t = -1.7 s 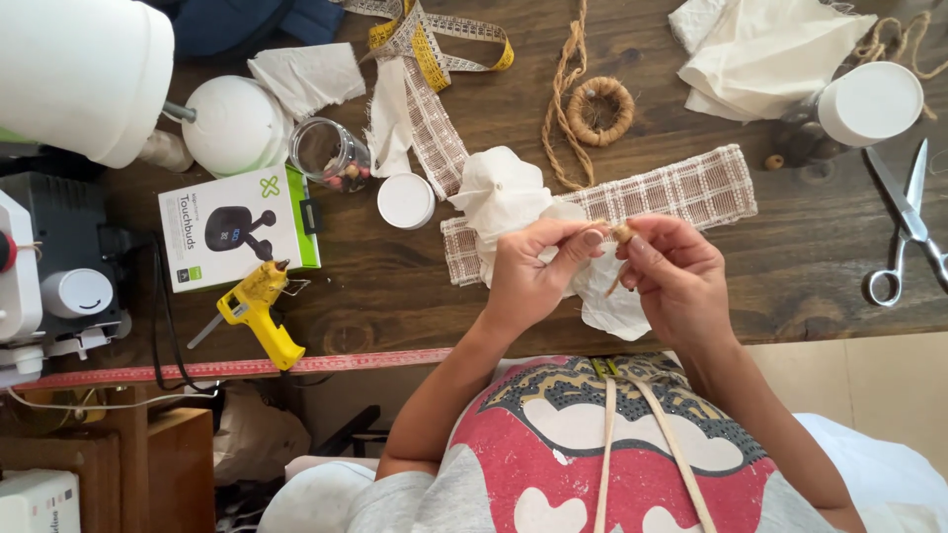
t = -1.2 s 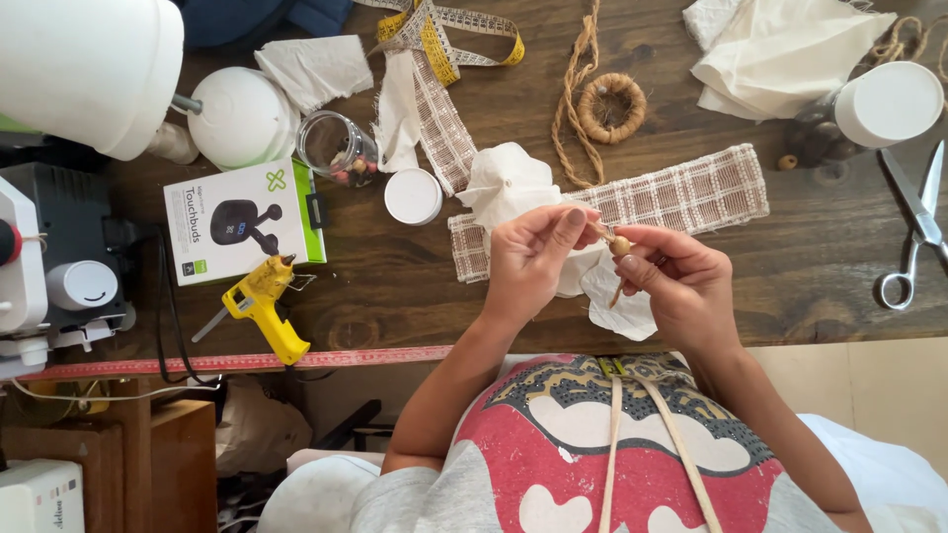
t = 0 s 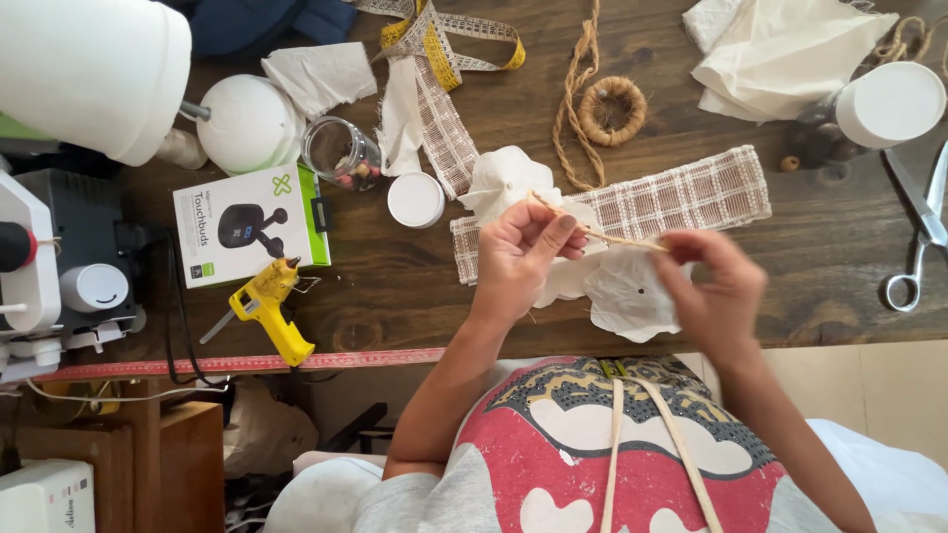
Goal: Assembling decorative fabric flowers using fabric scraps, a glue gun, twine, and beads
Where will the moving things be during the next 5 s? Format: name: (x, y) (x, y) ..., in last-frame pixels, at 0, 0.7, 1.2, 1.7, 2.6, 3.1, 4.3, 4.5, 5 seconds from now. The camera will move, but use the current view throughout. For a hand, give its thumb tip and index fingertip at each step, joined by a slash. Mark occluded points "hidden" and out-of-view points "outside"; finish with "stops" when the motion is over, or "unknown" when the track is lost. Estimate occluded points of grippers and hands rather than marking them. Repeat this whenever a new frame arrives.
short piece of twine: (600, 235) (612, 269) (610, 286) (606, 230) (628, 259) (623, 269) (587, 261) (557, 271) (483, 267)
left hand: (571, 219)/(569, 225) (595, 239)/(592, 243) (603, 247)/(598, 256) (617, 247)/(610, 252) (615, 270)/(615, 269) (607, 282)/(612, 279) (575, 281)/(579, 289) (539, 271)/(545, 269) (422, 257)/(431, 267)
right hand: (648, 251)/(662, 238) (622, 259)/(586, 269) (606, 279)/(602, 271) (601, 278)/(611, 267) (614, 268)/(625, 262) (609, 284)/(624, 278) (592, 280)/(596, 280) (572, 277)/(575, 279) (543, 258)/(543, 247)

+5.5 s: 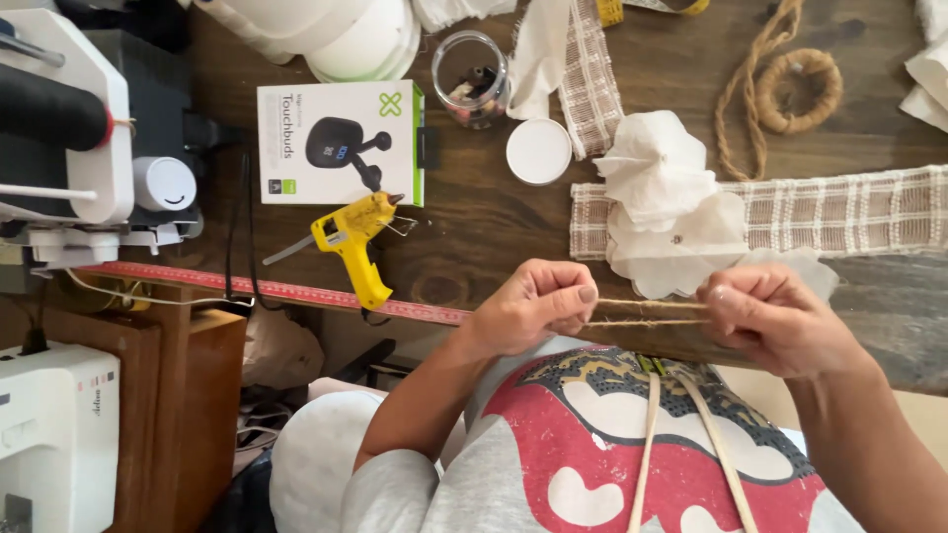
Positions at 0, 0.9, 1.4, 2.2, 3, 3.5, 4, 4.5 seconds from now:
short piece of twine: (649, 314) (505, 209) (498, 224) (485, 253) (475, 240) (477, 233) (484, 235) (488, 228)
thin twine strand: (649, 302) (824, 157) stops
clear open jar of beads: (472, 80) (472, 80) (506, 169) (576, 259) (558, 255) stops
small black bead: hidden hidden hidden hidden hidden (651, 285) (696, 250) (684, 247)
left hand: (591, 294)/(579, 319) (494, 201)/(512, 210) (514, 220)/(450, 168) (525, 293)/(544, 198) (482, 262)/(541, 190) (476, 262)/(550, 192) (486, 254)/(554, 207) (484, 250)/(556, 208)
right hand: (720, 298)/(740, 340) (589, 122)/(582, 75) (535, 208)/(534, 205) (560, 296)/(548, 246) (608, 301)/(624, 275) (648, 296)/(646, 279) (687, 253)/(707, 249) (680, 254)/(690, 247)

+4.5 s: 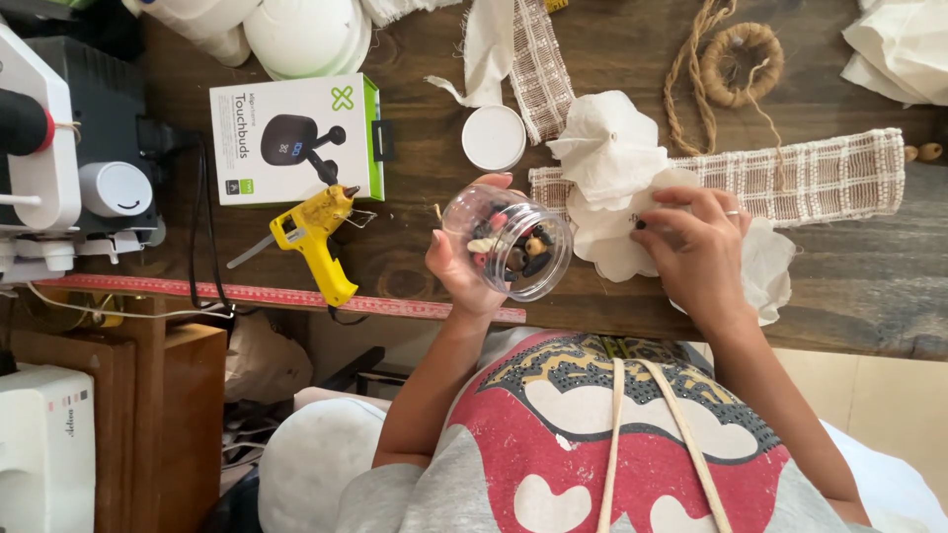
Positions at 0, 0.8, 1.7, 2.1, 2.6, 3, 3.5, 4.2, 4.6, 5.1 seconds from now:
short piece of twine: (438, 212) (433, 214) (446, 211) (427, 212) (497, 247) (511, 246) (701, 233) (820, 203) (854, 212) (836, 228)
clear open jar of beads: (508, 241) (495, 237) (514, 243) (502, 245) (443, 97) (412, 94) stops
left hand: (435, 234)/(506, 189) (425, 229)/(486, 188) (440, 234)/(525, 184) (426, 240)/(517, 170) (463, 224)/(482, 192) (488, 229)/(501, 194) (683, 228)/(680, 195) (843, 258)/(847, 243) (735, 295)/(747, 320) (894, 237)/(884, 238)
right hand: (637, 231)/(645, 222) (631, 226)/(637, 217) (553, 278)/(543, 281) (550, 285)/(542, 283) (486, 114)/(468, 114) (491, 93)/(484, 78) (741, 247)/(732, 229) (812, 211)/(826, 198) (853, 232)/(872, 219) (832, 247)/(835, 250)

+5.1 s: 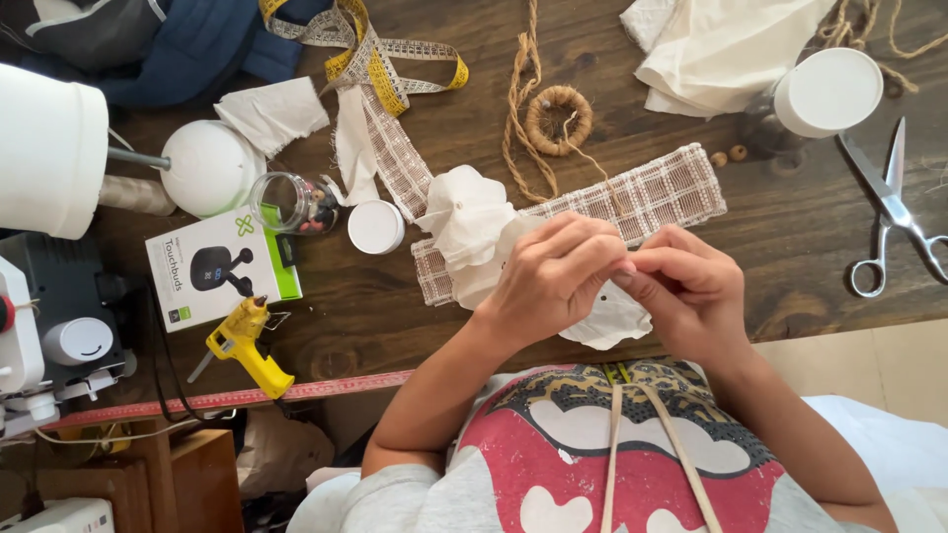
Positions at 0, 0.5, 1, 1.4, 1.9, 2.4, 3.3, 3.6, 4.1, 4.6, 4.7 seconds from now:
short piece of twine: (612, 251) (604, 266) (586, 227) (623, 243) (593, 268) (593, 270) (599, 275) (601, 278) (623, 268) (644, 248) (646, 249)
small black bead: hidden hidden (621, 252) (588, 248) (576, 260) (584, 269) (591, 274) (592, 277) (579, 262) (616, 270) (628, 279)
left hand: (630, 256)/(632, 257) (605, 229)/(611, 219) (623, 255)/(625, 243) (591, 263)/(591, 237) (583, 271)/(577, 251) (591, 282)/(583, 260) (599, 290)/(591, 267) (604, 294)/(595, 271) (593, 269)/(593, 250) (618, 278)/(620, 262) (625, 286)/(630, 276)
right hand: (612, 269)/(613, 271) (625, 243)/(625, 261) (624, 209)/(613, 215) (644, 244)/(640, 232) (606, 265)/(602, 263) (602, 263)/(598, 263) (604, 270)/(605, 273) (608, 274)/(609, 276) (630, 262)/(624, 269) (706, 192)/(690, 189) (672, 240)/(701, 202)

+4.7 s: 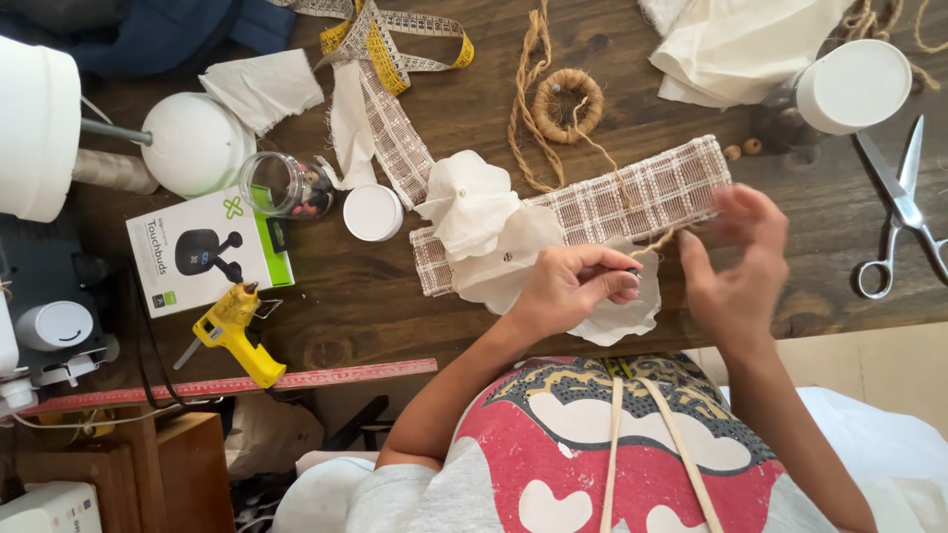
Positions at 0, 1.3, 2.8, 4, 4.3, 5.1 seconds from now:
short piece of twine: (655, 244) (639, 258) (620, 286) (682, 316) (667, 305) (631, 278)
small black bead: (634, 274) (599, 243) (602, 278) (621, 290) (629, 297) (626, 285)
left hand: (631, 282)/(637, 271) (612, 256)/(595, 245) (612, 293)/(604, 270) (622, 305)/(621, 286) (628, 303)/(629, 290) (606, 281)/(625, 273)
right hand: (683, 236)/(716, 197) (662, 270)/(662, 265) (628, 286)/(632, 291) (638, 299)/(634, 298) (644, 300)/(641, 301) (633, 287)/(631, 286)

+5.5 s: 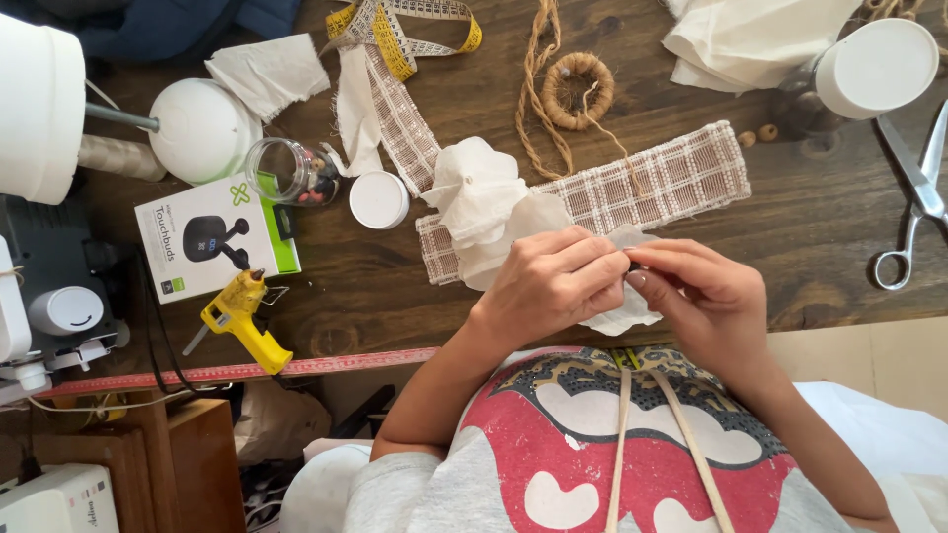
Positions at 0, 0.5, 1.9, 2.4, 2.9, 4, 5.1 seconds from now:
short piece of twine: (634, 258) (625, 249) (662, 241) (654, 260) (653, 249) (615, 227) (653, 288)
small black bead: (633, 265) hidden (630, 263) (627, 263) (619, 251) hidden hidden
left hand: (620, 262)/(626, 267) (587, 250)/(598, 253) (635, 275)/(627, 242) (624, 272)/(618, 263) (582, 264)/(571, 258) (571, 232)/(583, 221) (652, 272)/(657, 275)
right hand: (631, 272)/(632, 250) (660, 264)/(664, 257) (670, 246)/(656, 237) (721, 237)/(704, 240) (757, 212)/(753, 211) (645, 257)/(637, 255) (632, 301)/(642, 243)

